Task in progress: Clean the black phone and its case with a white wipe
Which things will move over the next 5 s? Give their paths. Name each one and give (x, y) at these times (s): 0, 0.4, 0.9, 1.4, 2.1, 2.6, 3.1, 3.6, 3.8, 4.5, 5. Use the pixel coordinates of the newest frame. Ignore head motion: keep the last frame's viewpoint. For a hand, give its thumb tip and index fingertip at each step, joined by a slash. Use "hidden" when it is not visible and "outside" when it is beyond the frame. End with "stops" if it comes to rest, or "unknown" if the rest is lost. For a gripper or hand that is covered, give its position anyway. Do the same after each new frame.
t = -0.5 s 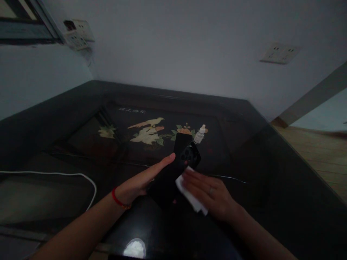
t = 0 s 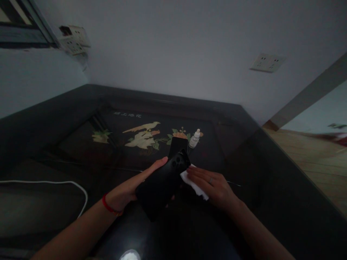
black phone case: (163, 184) (161, 193) (159, 189) (162, 191) (163, 185) (182, 195) (181, 199) (178, 186) (182, 193) (181, 197) (180, 199)
white wipe: (194, 183) (198, 186) (198, 181) (193, 192) (201, 182) (196, 178) (196, 183) (194, 192) (204, 175) (195, 185) (195, 184)
left hand: (163, 164)/(173, 167) (168, 163)/(181, 188) (166, 160)/(179, 184) (170, 164)/(176, 161) (169, 161)/(178, 161) (182, 177)/(191, 181) (178, 173)/(192, 187) (172, 169)/(182, 170) (177, 172)/(189, 180) (176, 172)/(181, 170) (176, 173)/(183, 172)
right hand: (196, 185)/(186, 180) (202, 185)/(192, 176) (201, 185)/(190, 177) (194, 192)/(183, 186) (204, 178)/(194, 174) (200, 180)/(189, 166) (202, 181)/(192, 172) (197, 188)/(188, 177) (204, 180)/(196, 165) (198, 187)/(187, 175) (200, 184)/(190, 174)

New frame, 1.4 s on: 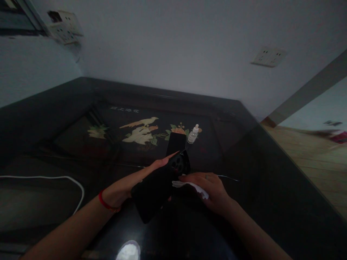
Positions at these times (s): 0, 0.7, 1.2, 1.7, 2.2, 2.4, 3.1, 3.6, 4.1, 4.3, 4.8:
black phone case: (160, 186) (161, 180) (180, 189) (178, 193) (176, 181) (180, 187) (179, 192) (177, 194) (175, 181) (175, 181) hidden
white wipe: (191, 186) (199, 176) (194, 172) (194, 178) (192, 187) (203, 170) (193, 180) (193, 179) (200, 174) (196, 183) (197, 178)
left hand: (168, 159)/(174, 157) (166, 156)/(176, 156) (180, 172)/(189, 176) (175, 168)/(190, 182) (170, 164)/(180, 165) (175, 167)/(187, 175) (173, 167)/(179, 165) (173, 168)/(181, 167) (172, 162)/(181, 161) (173, 163)/(184, 163) unknown
right hand: (192, 186)/(181, 181) (202, 173)/(192, 169) (198, 175)/(187, 161) (200, 176)/(190, 167) (195, 182)/(186, 172) (202, 174)/(195, 160) (196, 182)/(185, 170) (198, 179)/(188, 169) (199, 179)/(190, 170) (199, 179)/(190, 172) (198, 182)/(189, 172)

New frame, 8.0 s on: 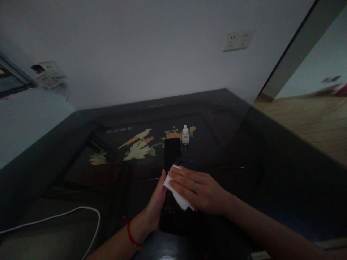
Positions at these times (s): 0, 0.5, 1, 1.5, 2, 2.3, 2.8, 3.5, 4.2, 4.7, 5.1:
black phone case: (180, 198) (170, 184) (174, 192) (171, 185) (179, 190) (177, 189) (176, 186) (173, 186) (170, 186) (166, 183) (168, 190)
white wipe: (178, 190) (194, 181) (196, 168) (187, 194) (174, 210) (173, 202) (170, 218) (172, 224) (183, 195) (184, 218) (192, 178)
left hand: (167, 172)/(182, 176) (159, 164)/(183, 167) (162, 168)/(188, 175) (161, 164)/(182, 166) (168, 171)/(183, 174) (166, 170)/(185, 172) (165, 168)/(185, 170) (163, 166)/(183, 167) (160, 165)/(183, 166) (159, 163)/(179, 162) (162, 165)/(179, 168)
right hand: (183, 190)/(172, 182) (195, 182)/(185, 179) (196, 174)/(186, 165) (192, 190)/(180, 187) (176, 212)/(164, 205) (174, 212)/(162, 203) (174, 217)/(162, 209) (174, 223)/(162, 214) (183, 205)/(172, 199) (187, 212)/(176, 208) (194, 179)/(183, 171)

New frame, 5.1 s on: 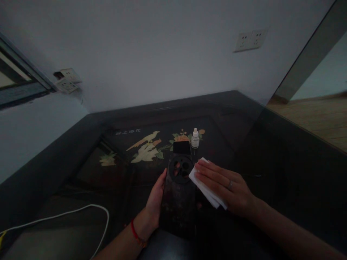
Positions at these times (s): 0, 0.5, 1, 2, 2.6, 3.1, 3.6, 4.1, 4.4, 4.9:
black phone case: (178, 196) (179, 197) (176, 192) (184, 192) (177, 184) (191, 205) (191, 203) (184, 194) (184, 194) (194, 211)
white wipe: (206, 186) (201, 195) (201, 195) (183, 206) (212, 187) (193, 186) (205, 173) (201, 178) (200, 200) (198, 182)
left hand: (172, 169)/(190, 173) (173, 169)/(193, 172) (170, 166)/(191, 168) (171, 175)/(190, 174) (167, 166)/(190, 167) (179, 183)/(193, 184) (179, 179)/(201, 189) (171, 172)/(193, 175) (172, 172)/(193, 174) (183, 182)/(204, 198)
right hand: (209, 187)/(196, 177) (208, 198)/(192, 188) (206, 196)/(192, 187) (186, 210)/(171, 201) (214, 186)/(200, 177) (201, 189)/(186, 179) (208, 181)/(196, 168) (205, 180)/(193, 172) (202, 192)/(189, 185) (204, 185)/(190, 175)

